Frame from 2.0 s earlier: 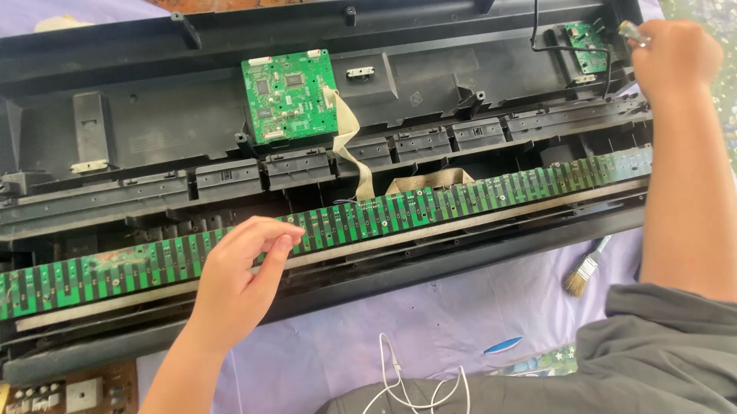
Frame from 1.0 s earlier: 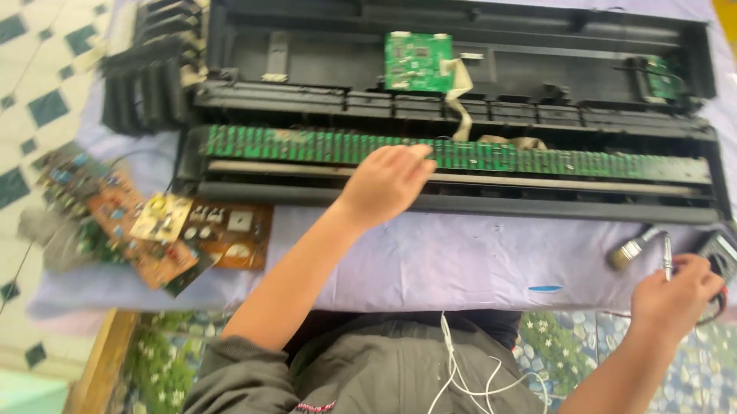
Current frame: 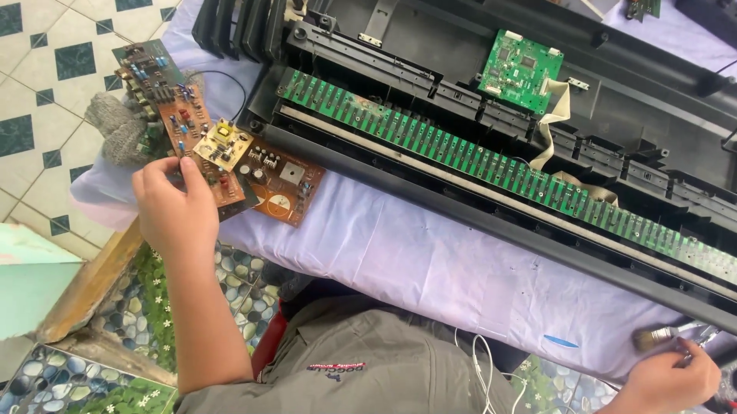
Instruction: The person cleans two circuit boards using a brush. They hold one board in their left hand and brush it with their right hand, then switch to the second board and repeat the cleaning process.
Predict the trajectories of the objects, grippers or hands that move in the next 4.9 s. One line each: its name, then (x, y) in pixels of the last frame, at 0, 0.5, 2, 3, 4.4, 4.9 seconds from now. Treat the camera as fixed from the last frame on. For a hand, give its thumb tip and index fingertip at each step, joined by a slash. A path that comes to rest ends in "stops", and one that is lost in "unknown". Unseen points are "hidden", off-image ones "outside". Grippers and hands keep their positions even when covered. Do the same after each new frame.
orange circuit board: (188, 127) (178, 118) (132, 131) (319, 190) (334, 187) (467, 227)
long dark green circuit board: (175, 129) (175, 129) (175, 129) (175, 129) (67, 106) (378, 195)
left hand: (185, 161)/(180, 165) (184, 160)/(177, 160) (105, 191)/(109, 152) (283, 236)/(297, 221) (151, 222)/(141, 222) (354, 284)/(360, 284)
right hand: (678, 358)/(679, 340) (673, 359)/(671, 345) (686, 370)/(692, 353) (340, 203)/(329, 191) (351, 205)/(338, 190) (482, 257)/(467, 240)

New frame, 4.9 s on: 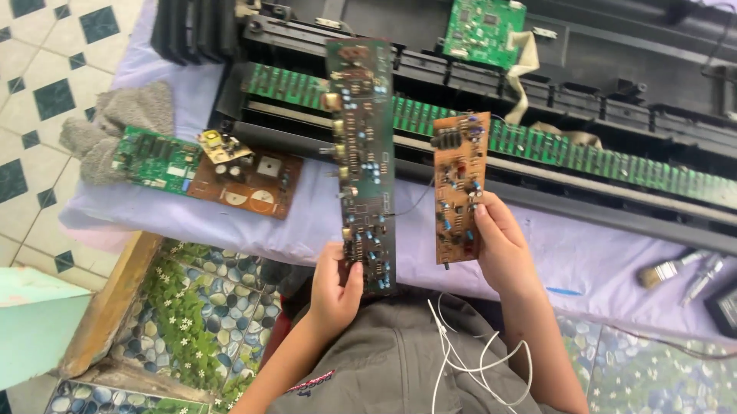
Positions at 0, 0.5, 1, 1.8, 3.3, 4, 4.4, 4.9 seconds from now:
orange circuit board: (459, 187) (505, 201) (509, 182) (501, 166) stops
long dark green circuit board: (364, 168) (452, 173) (460, 147) (460, 144) (454, 148) (462, 140) stops
paintbrush with dark handle: (671, 268) (671, 268) (671, 268) (671, 268) (562, 276) (632, 144) (560, 29) (532, 50)
left hand: (354, 259)/(360, 258) (418, 239)/(418, 241) (427, 224)/(410, 215) (422, 212)/(418, 212) (410, 206)/(412, 196) (404, 186)/(411, 171) (454, 62)/(452, 44) (451, 91)/(456, 67)
right hand: (478, 212)/(460, 198) (505, 223)/(498, 207) (506, 209)/(516, 198) (525, 200)/(527, 184) (563, 271)/(563, 230) (602, 155)/(635, 126) (553, 19)/(555, 12) (537, 47)/(541, 39)

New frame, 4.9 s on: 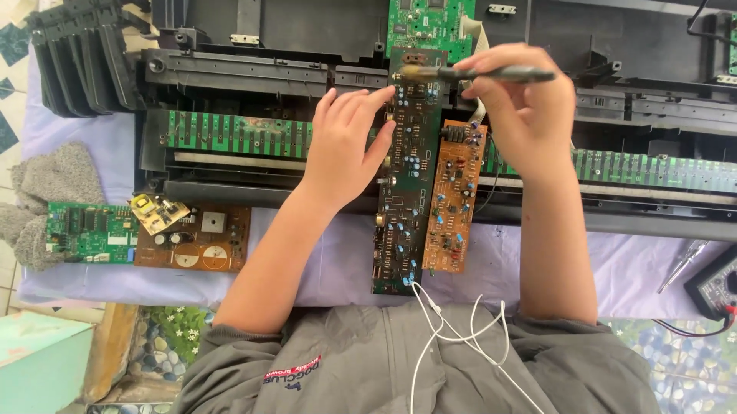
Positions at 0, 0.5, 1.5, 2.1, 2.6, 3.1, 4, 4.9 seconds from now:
paintbrush with dark handle: (472, 75) (458, 72) (437, 134) (422, 221) (414, 283) (401, 303) (430, 279) (443, 249)
left hand: (389, 122)/(391, 94) (389, 122)/(395, 92) (383, 128)/(393, 93) (378, 131)/(405, 103) (378, 130)/(400, 104) (381, 129)/(402, 105) (382, 129)/(400, 102) (386, 123)/(406, 104)
right hand: (476, 75)/(478, 69) (465, 79)/(455, 73) (437, 140)/(425, 133) (422, 224)/(399, 230) (407, 303)/(405, 303) (405, 305)/(397, 320) (425, 288)/(414, 295) (434, 262)/(432, 271)

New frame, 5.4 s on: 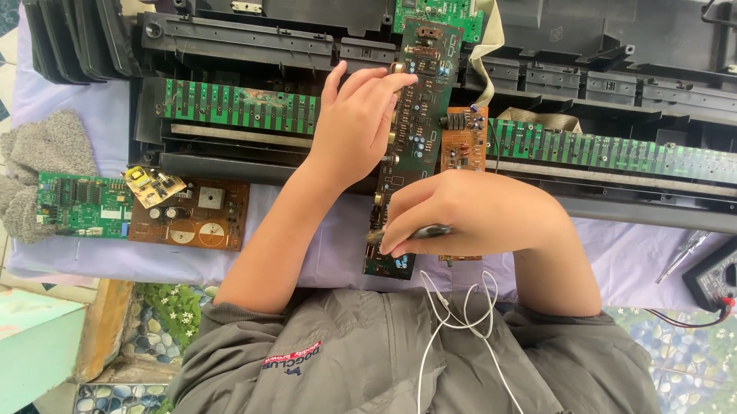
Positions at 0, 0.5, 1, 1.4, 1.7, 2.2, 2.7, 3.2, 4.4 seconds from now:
paintbrush with dark handle: (412, 233) (418, 229) (440, 235) (423, 247) (420, 222) (410, 233) (420, 228) (433, 220) (438, 204)
right hand: (397, 250)/(387, 253) (408, 249)/(394, 254) (424, 255)/(421, 259) (409, 268)/(401, 274) (409, 230)/(404, 233) (395, 255)/(399, 249) (405, 251)/(411, 248) (410, 233)/(418, 240) (414, 214)/(423, 219)

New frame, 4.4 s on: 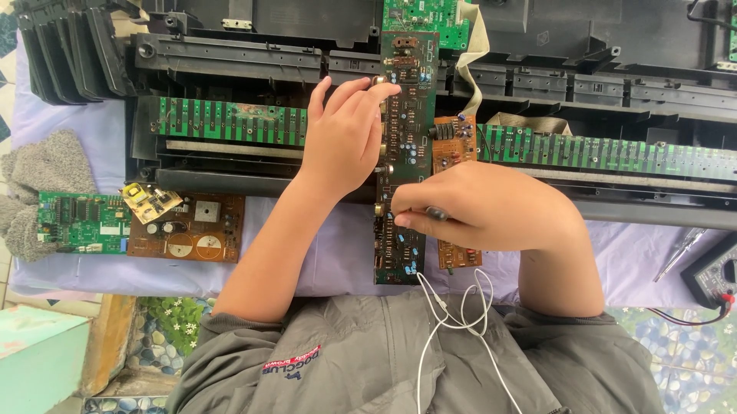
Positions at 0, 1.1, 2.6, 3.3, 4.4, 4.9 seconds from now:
long dark green circuit board: (405, 158) (405, 160) (411, 169) stops
paintbrush with dark handle: (426, 212) (424, 202) (465, 181) (469, 181) (478, 144) (463, 160)
left hand: (371, 113)/(394, 91) (376, 109)/(398, 88) (401, 126)/(404, 94) (393, 121)/(405, 95) (388, 120)/(400, 93) (380, 124)/(390, 97)
right hand: (403, 222)/(413, 227) (410, 215)/(394, 226) (480, 175)/(447, 185) (477, 176)/(446, 193) (490, 151)/(466, 138) (480, 170)/(458, 155)

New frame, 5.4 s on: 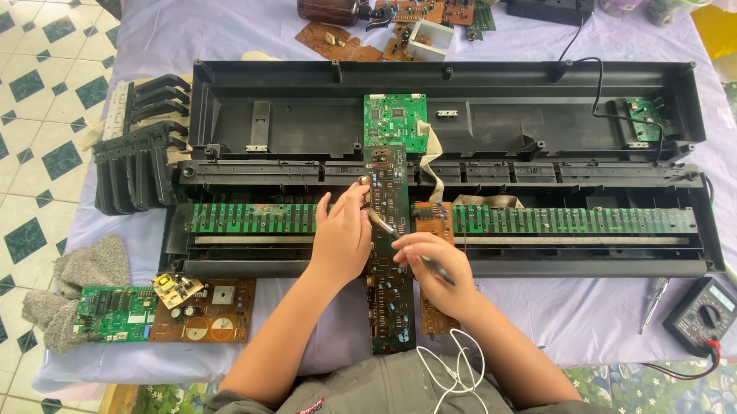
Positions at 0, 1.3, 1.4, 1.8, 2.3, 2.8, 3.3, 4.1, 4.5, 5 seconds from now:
paintbrush with dark handle: (409, 246) (431, 206) (439, 213) (411, 174) (407, 175) (404, 173) (388, 163) (434, 136) (432, 149) (441, 155)
left hand: (363, 213)/(370, 190) (361, 213)/(367, 184) (361, 213)/(367, 183) (361, 214)/(366, 183) (362, 214)/(364, 191) (363, 213)/(359, 182) stops
right hand: (408, 255)/(402, 252) (433, 190)/(429, 223) (431, 191)/(436, 229) (404, 165)/(411, 197) (401, 164)/(393, 193) (388, 163)/(387, 180) (382, 168)/(379, 171) (430, 129)/(424, 142) (427, 136)/(418, 151) (436, 129)/(416, 139)

